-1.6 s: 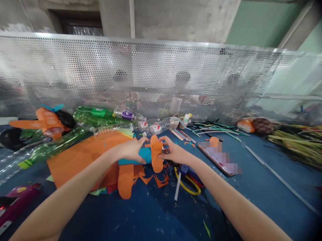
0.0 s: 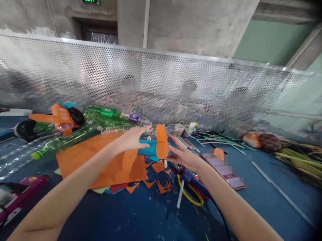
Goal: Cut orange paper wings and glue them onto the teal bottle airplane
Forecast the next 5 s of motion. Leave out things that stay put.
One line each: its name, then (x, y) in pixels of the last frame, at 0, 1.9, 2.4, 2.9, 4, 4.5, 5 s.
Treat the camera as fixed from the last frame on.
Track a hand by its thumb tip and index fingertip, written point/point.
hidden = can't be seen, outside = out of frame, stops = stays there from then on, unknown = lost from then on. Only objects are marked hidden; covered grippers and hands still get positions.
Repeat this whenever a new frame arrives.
teal bottle airplane with orange wings: (148, 148) (154, 135) (154, 137) (153, 138) hidden hidden (123, 142)
left hand: (150, 146)/(153, 127) (150, 132)/(159, 139) (148, 134)/(159, 136) (147, 135)/(159, 138) unknown
right hand: (169, 146)/(168, 135) (157, 159)/(161, 151) (161, 155)/(162, 156) (162, 155)/(161, 157) (169, 153)/(168, 144) (173, 156)/(168, 157) (169, 155)/(164, 155)

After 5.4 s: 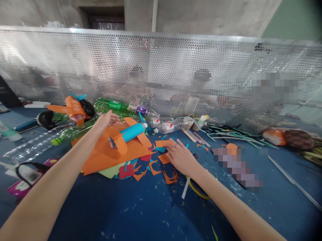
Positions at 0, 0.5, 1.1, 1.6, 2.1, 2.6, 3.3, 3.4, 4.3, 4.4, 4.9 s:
small orange paper strip: (163, 143) (166, 143) (160, 191) (160, 190) (160, 190) (159, 192) (159, 196) stops
left hand: (113, 111)/(119, 118) (166, 149)/(166, 134) (155, 194)/(156, 198) (151, 190)/(153, 191) (150, 188)/(152, 192) (150, 190)/(156, 182) (148, 186)/(154, 188) (148, 185)/(153, 187) (147, 185)/(153, 186) (147, 186)/(153, 187) (145, 184)/(153, 184)
right hand: (168, 153)/(165, 152) (173, 145)/(167, 143) (170, 198)/(164, 198) (172, 189)/(168, 193) (172, 189)/(168, 193) (169, 187)/(164, 179) (172, 186)/(165, 188) (172, 186)/(165, 188) (172, 188)/(165, 191) stops

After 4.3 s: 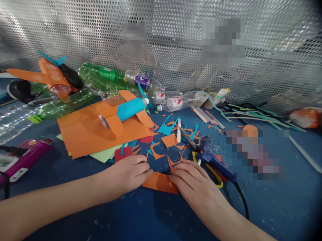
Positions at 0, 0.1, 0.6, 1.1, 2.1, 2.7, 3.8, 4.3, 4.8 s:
teal bottle airplane with orange wings: (128, 110) (128, 110) (128, 110) (128, 110) (128, 110) (128, 110) (137, 119) (126, 109) (116, 111)
small orange paper strip: (160, 182) (161, 182) (160, 182) (161, 181) (169, 146) (170, 145) (178, 119) stops
large orange paper sheet: (98, 131) (98, 131) (98, 131) (98, 131) (98, 131) (109, 116) (120, 190) stops
left hand: (147, 174)/(155, 173) (147, 175)/(154, 174) (144, 172)/(154, 171) (147, 172)/(152, 169) (137, 154)/(137, 142) (112, 119)/(122, 114) (137, 149)/(137, 135) (103, 113)/(94, 88) (82, 109)/(85, 84)
right hand: (178, 181)/(168, 179) (177, 181)/(168, 179) (179, 178)/(170, 178) (180, 174)/(174, 175) (173, 179)/(175, 156) (175, 178)/(175, 156) (181, 122)/(176, 117) (163, 131)/(161, 131) (164, 186)/(155, 180)

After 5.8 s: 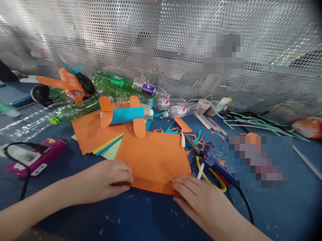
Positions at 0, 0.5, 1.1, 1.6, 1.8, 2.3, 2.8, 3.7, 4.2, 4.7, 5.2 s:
large orange paper sheet: (153, 162) (151, 155) (151, 152) (146, 161) (145, 160) stops
left hand: (128, 186)/(133, 189) (127, 162)/(129, 163) (127, 160)/(130, 157) (116, 183)/(121, 179) (111, 184)/(120, 173) (117, 170)/(109, 173) (116, 171)/(108, 172) (117, 171)/(108, 172) (114, 171)/(132, 162) (141, 228)/(159, 189) (139, 235)/(157, 188)
right hand: (176, 193)/(172, 189) (180, 171)/(182, 169) (178, 167)/(181, 167) (184, 185)/(182, 184) (182, 176)/(181, 176) (178, 168)/(181, 171) (177, 169)/(180, 173) (176, 170)/(179, 175) (177, 169)/(180, 174) (177, 169)/(179, 173) (160, 207)/(156, 186)

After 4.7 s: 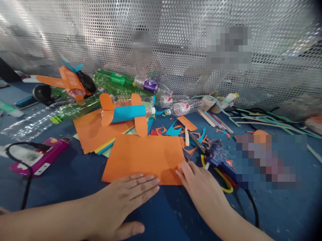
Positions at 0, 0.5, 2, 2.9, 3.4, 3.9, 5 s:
large orange paper sheet: (145, 159) (146, 158) (151, 162) (185, 124) (207, 104) (199, 119) (201, 123)
left hand: (143, 229)/(162, 190) (141, 237)/(160, 188) unknown
right hand: (180, 168)/(182, 172) (163, 208)/(159, 186) (181, 187)/(180, 183) (265, 120)/(246, 118) (246, 120)/(239, 119) (235, 123)/(225, 119) (227, 125)/(224, 118)

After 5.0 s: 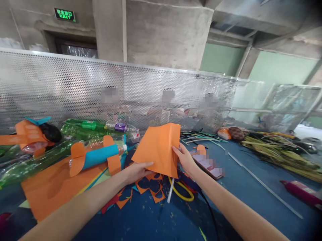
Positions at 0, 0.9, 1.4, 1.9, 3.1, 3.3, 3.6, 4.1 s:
large orange paper sheet: (159, 149) (153, 150) (132, 147) (133, 148) (128, 148) (127, 148) (125, 147) (114, 121)
blue hot glue gun: (188, 179) (188, 179) (188, 179) (183, 177) (170, 151) stops
red and yellow handled scissors: (181, 189) (181, 189) (181, 189) (181, 189) (179, 184) (177, 183) (177, 166) (163, 175)
left hand: (153, 163)/(156, 153) (156, 171)/(152, 158) (140, 166)/(137, 155) (141, 165)/(138, 155) (139, 165)/(136, 155) (139, 165)/(135, 155) (136, 164)/(132, 155) (131, 137)/(126, 130)
right hand: (173, 146)/(172, 142) (169, 150)/(169, 140) (178, 142)/(173, 142) (186, 184)/(184, 177) (175, 180)/(181, 178) (178, 186)/(182, 180) (171, 160)/(169, 171) (159, 162)/(155, 180)

